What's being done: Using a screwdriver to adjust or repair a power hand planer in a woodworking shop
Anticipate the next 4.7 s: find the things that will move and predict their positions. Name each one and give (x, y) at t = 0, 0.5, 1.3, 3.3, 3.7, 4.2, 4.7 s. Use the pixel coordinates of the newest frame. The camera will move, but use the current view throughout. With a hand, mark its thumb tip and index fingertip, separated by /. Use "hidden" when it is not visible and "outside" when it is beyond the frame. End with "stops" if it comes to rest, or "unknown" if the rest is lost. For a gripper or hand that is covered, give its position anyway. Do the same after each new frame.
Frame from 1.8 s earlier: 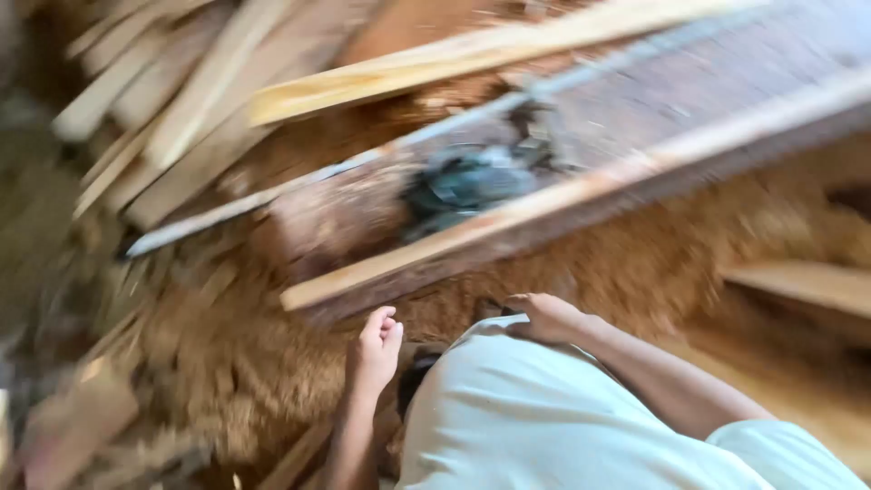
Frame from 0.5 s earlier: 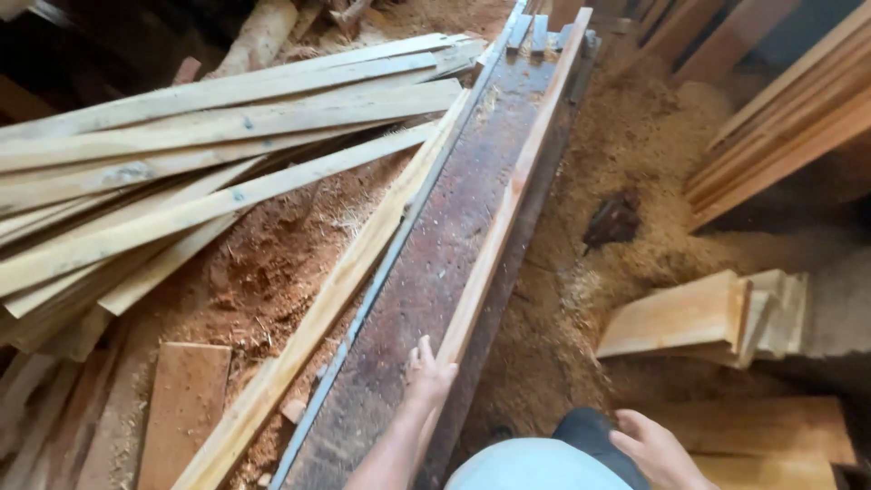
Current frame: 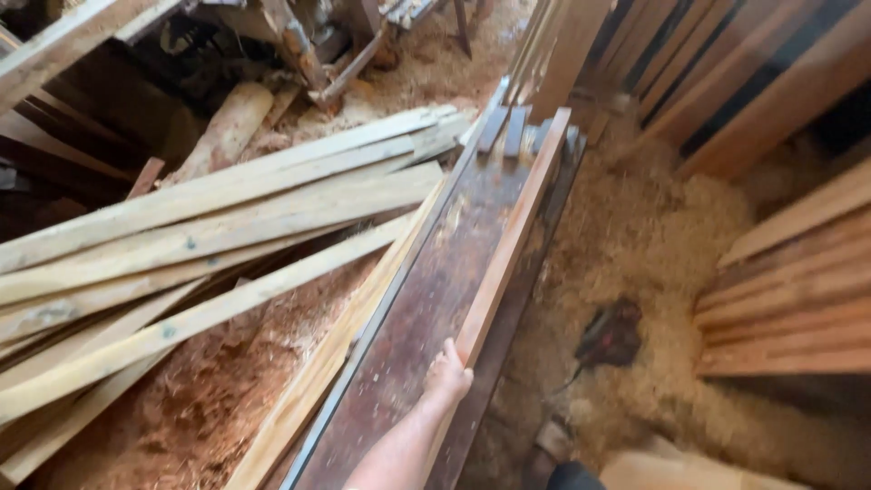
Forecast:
left hand: (466, 368)/(450, 341) (477, 326)/(464, 312) (541, 175)/(530, 177) (536, 75)/(531, 85) outside/(489, 16) outside outside/(437, 10)

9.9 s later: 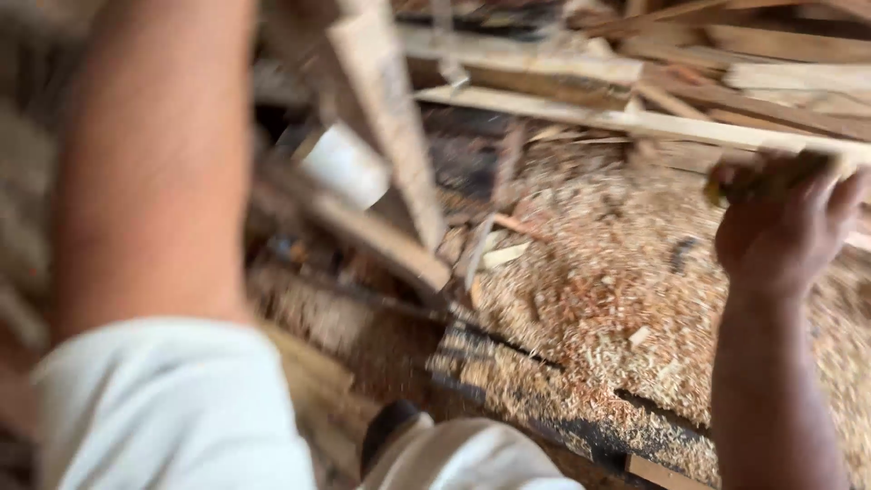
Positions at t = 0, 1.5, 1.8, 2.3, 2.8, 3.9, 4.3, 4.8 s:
yellow and black screwdriver: (765, 178) outside (249, 463) outside outside outside outside outside
left hand: (96, 138)/(83, 89) outside (234, 489)/outside outside outside outside outside outside
right hand: (842, 170)/(793, 166) (275, 420)/(288, 418) (250, 384)/(259, 387) (152, 449)/(161, 447) outside outside outside outside

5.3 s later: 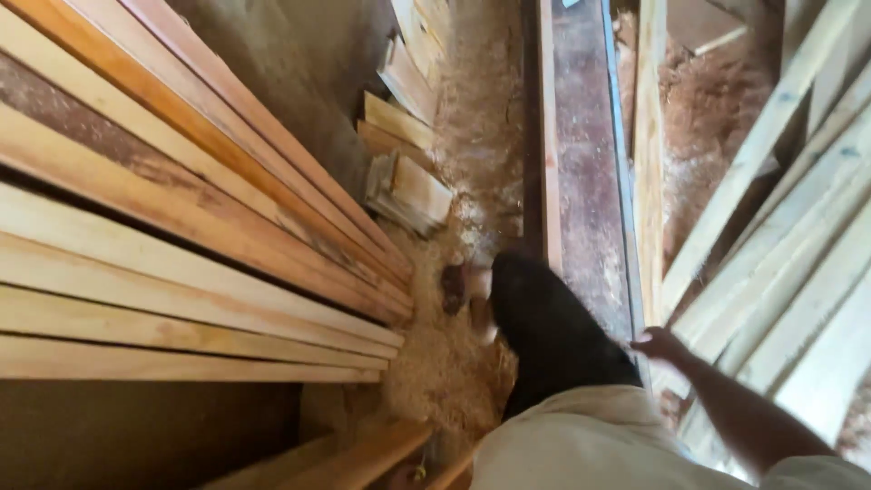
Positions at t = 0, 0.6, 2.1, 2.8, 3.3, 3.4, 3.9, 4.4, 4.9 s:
yellow and black screwdriver: (420, 365) (399, 237) outside outside outside outside stops
left hand: (423, 458)/(416, 447) (402, 245)/(392, 241) outside outside outside stops
right hand: (622, 341)/(643, 330) (523, 240)/(529, 235) outside outside stops

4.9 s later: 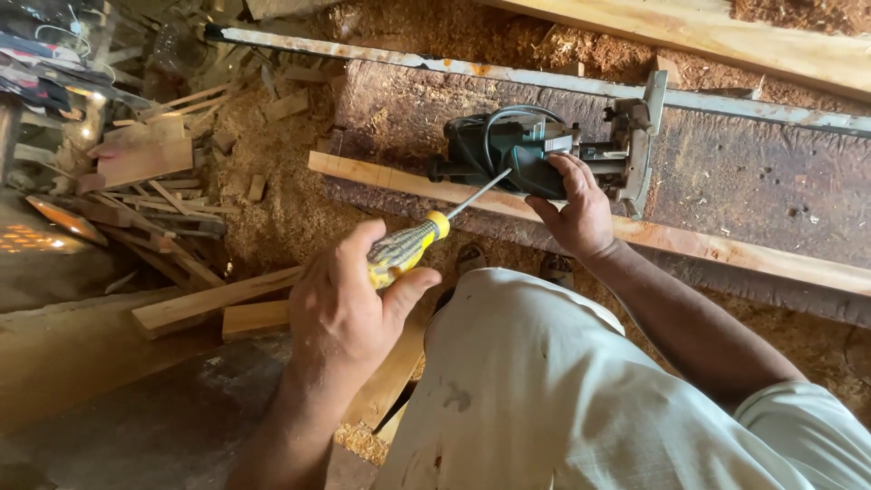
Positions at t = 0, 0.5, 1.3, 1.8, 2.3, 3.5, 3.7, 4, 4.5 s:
yellow and black screwdriver: (437, 225) (453, 214) (453, 224) (455, 227) (458, 231) (460, 211) (445, 225) (443, 220) (445, 231)
dark green power router with metal guide: (544, 150) (544, 150) (547, 151) (550, 151) (551, 149) (556, 142) stops
left hand: (433, 278)/(379, 228) (430, 265)/(397, 221) (423, 254)/(438, 228) (437, 253)/(447, 236) (451, 252)/(448, 247) (455, 237)/(459, 225) (436, 245)/(444, 218) (441, 238)/(433, 223) (445, 272)/(429, 227)
right hand: (530, 200)/(553, 158) (498, 260)/(514, 221) (523, 183)/(534, 149) (524, 183)/(536, 148) (525, 182)/(535, 147) (528, 183)/(536, 146) (527, 180)/(534, 146) (516, 186)/(530, 142) (445, 262)/(422, 230)

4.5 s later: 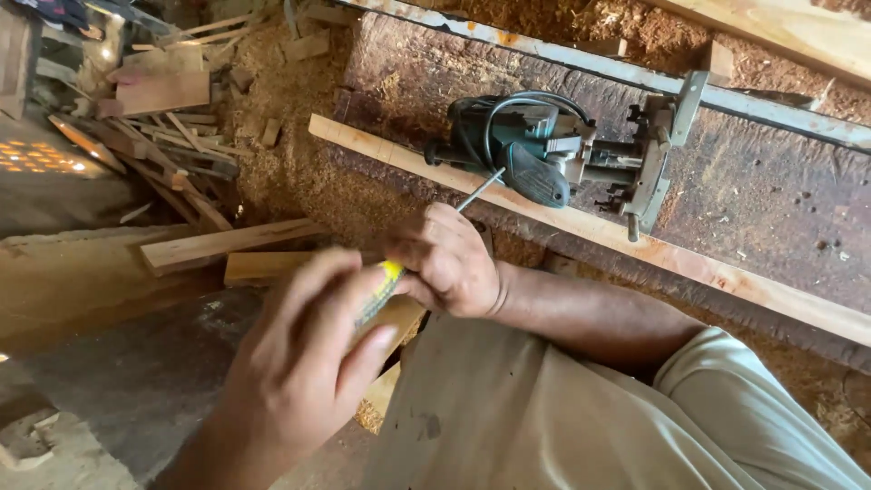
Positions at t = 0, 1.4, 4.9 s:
left hand: (387, 312)/(372, 264) (351, 326)/(312, 279) unknown
right hand: (397, 291)/(382, 250) (363, 310)/(376, 253) (490, 164)/(495, 166)

